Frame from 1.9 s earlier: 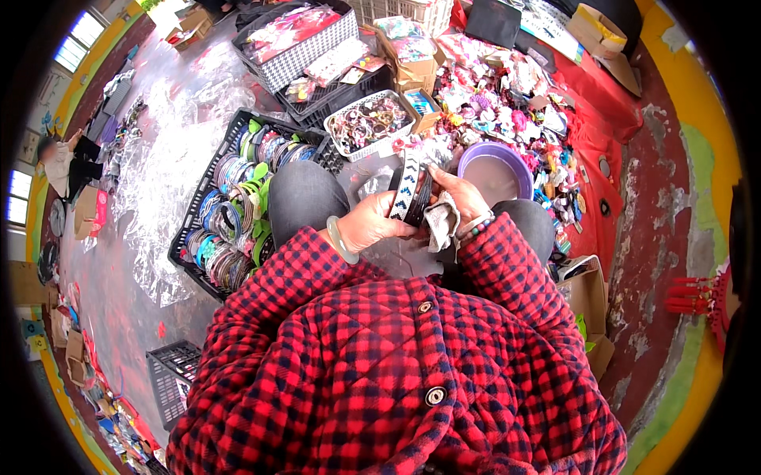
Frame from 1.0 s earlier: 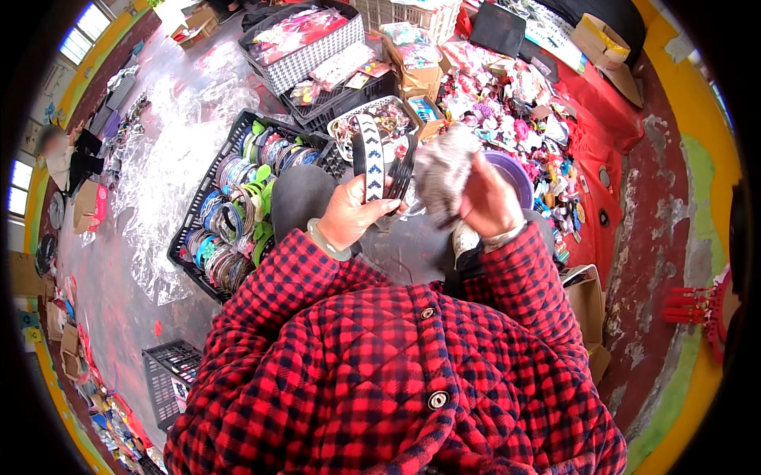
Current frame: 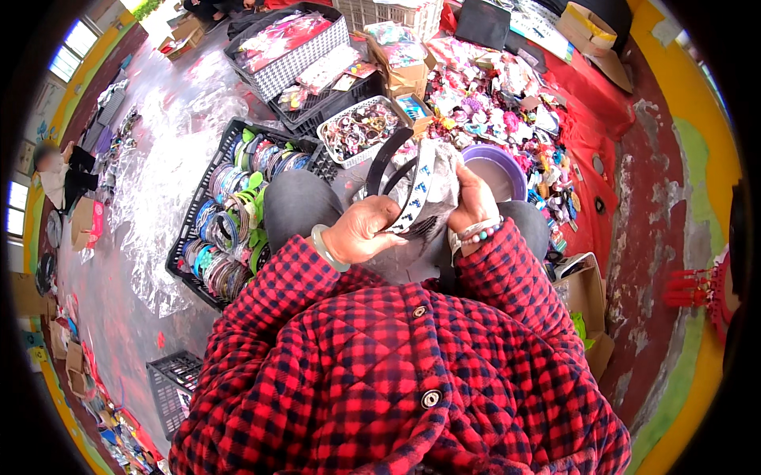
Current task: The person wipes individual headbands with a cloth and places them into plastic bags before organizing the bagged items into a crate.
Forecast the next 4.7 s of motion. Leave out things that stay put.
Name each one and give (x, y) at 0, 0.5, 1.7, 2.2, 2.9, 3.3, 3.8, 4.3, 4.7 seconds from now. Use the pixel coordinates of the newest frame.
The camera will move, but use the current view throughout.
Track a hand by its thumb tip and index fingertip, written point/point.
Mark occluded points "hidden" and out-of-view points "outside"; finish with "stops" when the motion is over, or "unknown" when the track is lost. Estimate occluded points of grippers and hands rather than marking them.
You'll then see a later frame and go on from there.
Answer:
white chevron-patterned headband: (421, 188) (396, 167) (407, 245) (388, 198) (381, 189) (355, 156) (387, 160) (364, 178) (368, 187)
bunch of thin black headbands: (422, 220) (407, 183) (412, 271) (400, 240) (399, 214) (383, 157) (403, 150) (397, 149) (386, 162)
gray-brown wiping cloth: (438, 188) (420, 204) (430, 193) (497, 143) (485, 157) (441, 179) (424, 194) (422, 188) (410, 195)
left hand: (403, 246)/(393, 233) (400, 224)/(398, 212) (374, 279)/(373, 262) (357, 256)/(364, 241) (367, 238)/(373, 226) (377, 181)/(374, 168) (405, 202)/(406, 193) (377, 153)/(391, 157) (381, 153)/(388, 159)
right hand: (450, 158)/(430, 151) (434, 172)/(414, 162) (435, 225)/(451, 202) (524, 122)/(491, 121) (484, 141)/(484, 131) (474, 171)/(450, 154) (426, 163)/(409, 160) (422, 173)/(412, 171) (406, 182)/(409, 186)

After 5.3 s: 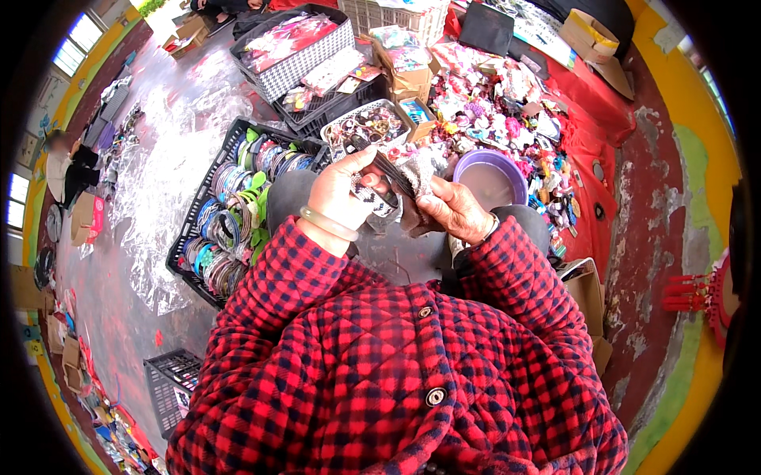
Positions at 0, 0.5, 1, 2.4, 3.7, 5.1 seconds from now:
white chevron-patterned headband: (369, 194) (358, 187) (351, 181) (364, 181) (363, 200) (366, 202)
gray-brown wiping cloth: (417, 196) (429, 181) (422, 192) (420, 194) (419, 207) (428, 210)
left hand: (372, 148)/(376, 151) (363, 145)/(368, 150) (344, 135)/(348, 140) (390, 162)/(398, 161) (373, 154)/(382, 157) (370, 153)/(382, 160)
right hand: (422, 199)/(412, 203) (440, 172)/(425, 176) (433, 186)/(418, 181) (434, 173)/(418, 185) (420, 206)/(408, 202) (426, 214)/(416, 203)

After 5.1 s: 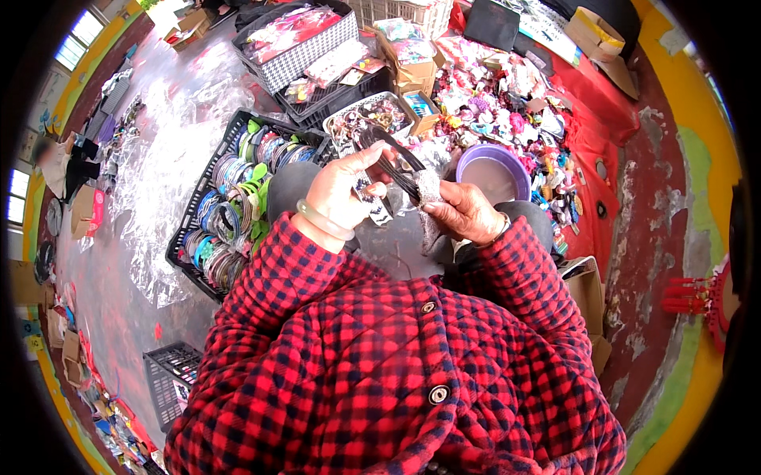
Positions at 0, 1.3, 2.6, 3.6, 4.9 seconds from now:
white chevron-patterned headband: (367, 196) (206, 151) (321, 122) (399, 138) (400, 155)
bunch of thin black headbands: (397, 169) hidden (222, 221) stops
gray-brown wiping cloth: (430, 204) (439, 209) (429, 153) (394, 179) (426, 186)
left hand: (372, 146)/(384, 153) (238, 155)/(240, 157) (329, 162)/(338, 146) (410, 204)/(419, 187) (399, 193)/(400, 161)
right hand: (429, 208)/(418, 197) (435, 191)/(433, 186) (454, 145)/(439, 123) (412, 192)/(407, 160) (420, 175)/(408, 170)

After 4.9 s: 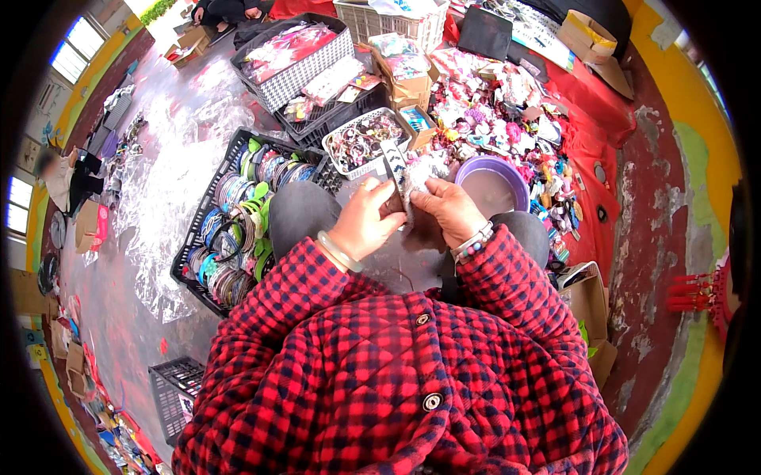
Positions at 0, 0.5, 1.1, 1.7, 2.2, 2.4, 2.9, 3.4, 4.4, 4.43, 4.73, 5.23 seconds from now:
white chevron-patterned headband: (396, 172) (383, 171) (380, 175) (380, 182) (381, 171) (376, 188) (384, 185) (371, 190) (363, 187) (359, 188) (276, 172) (278, 172)
gray-brown wiping cloth: (422, 202) (411, 218) (410, 207) (407, 209) (405, 225) (407, 213) (408, 218) (410, 222) (406, 201) (407, 204) (467, 191) (476, 196)
left hand: (397, 210)/(396, 179) (376, 158)/(394, 160) (363, 150)/(383, 149) (360, 156)/(384, 155) (377, 168)/(399, 168) (359, 154)/(383, 154) (368, 162)/(393, 161) (347, 154)/(368, 153) (331, 145)/(349, 148) (321, 142)/(338, 145) (253, 151)/(268, 145) (271, 169)/(299, 163)
right hand: (416, 192)/(404, 187) (400, 195)/(390, 196) (406, 213)/(401, 212) (400, 219)/(399, 212) (402, 215)/(402, 216) (401, 228)/(399, 220) (401, 218)/(399, 212) (402, 229)/(398, 224) (403, 217)/(401, 196) (410, 217)/(408, 197) (466, 176)/(472, 174) (484, 160)/(482, 156)

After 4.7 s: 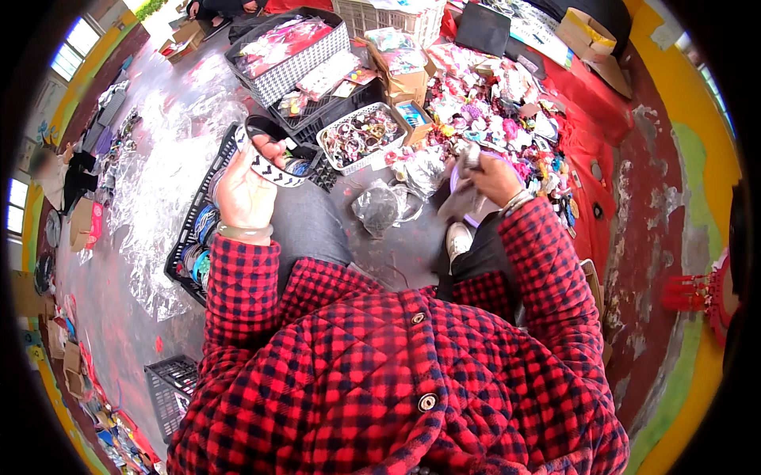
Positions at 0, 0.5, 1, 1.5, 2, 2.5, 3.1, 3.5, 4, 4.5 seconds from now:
white chevron-patterned headband: (270, 167) (272, 168) (339, 207) (322, 121) (293, 131) (240, 124) (239, 144) (244, 135) (254, 132) (288, 124)
left hand: (246, 146)/(261, 140) (265, 164)/(293, 158) (299, 232)/(337, 243) (289, 202)/(310, 184) (289, 215)/(291, 196) (216, 270)/(232, 270) (171, 357)/(175, 352) (134, 294)/(139, 287) (216, 282)/(220, 284) (246, 258)/(244, 256)
right hand: (464, 172)/(470, 170) (482, 157)/(480, 152) (383, 205)/(367, 180) (385, 154)/(376, 169) (351, 151)/(349, 164) (297, 150)/(292, 159) (283, 161)/(281, 171) (283, 155)/(289, 155) (276, 147)/(279, 144) (306, 151)/(311, 148)

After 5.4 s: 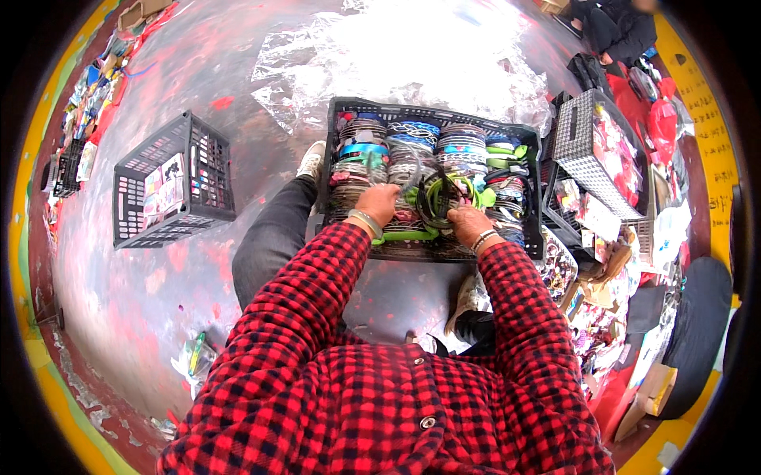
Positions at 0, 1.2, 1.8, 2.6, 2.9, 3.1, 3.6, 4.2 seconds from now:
bunch of green sprout headbands: (452, 202) (425, 207) stops
bundle of blue-gray headbands: (407, 154) (384, 105) (375, 125) (375, 130) (370, 132) (360, 130) (366, 136) (364, 137)
left hand: (397, 194)/(397, 190) (356, 115)/(358, 113) (341, 125)/(342, 124) (344, 123)/(342, 125) (341, 131)/(341, 129) (337, 120)/(337, 118) (363, 141)/(347, 124) (358, 139)/(343, 128)
right hand: (459, 223)/(455, 221) (403, 129)/(405, 126) (400, 131)/(407, 130) (395, 140)/(404, 138) (386, 135)/(389, 124) (369, 127)/(368, 117) stops

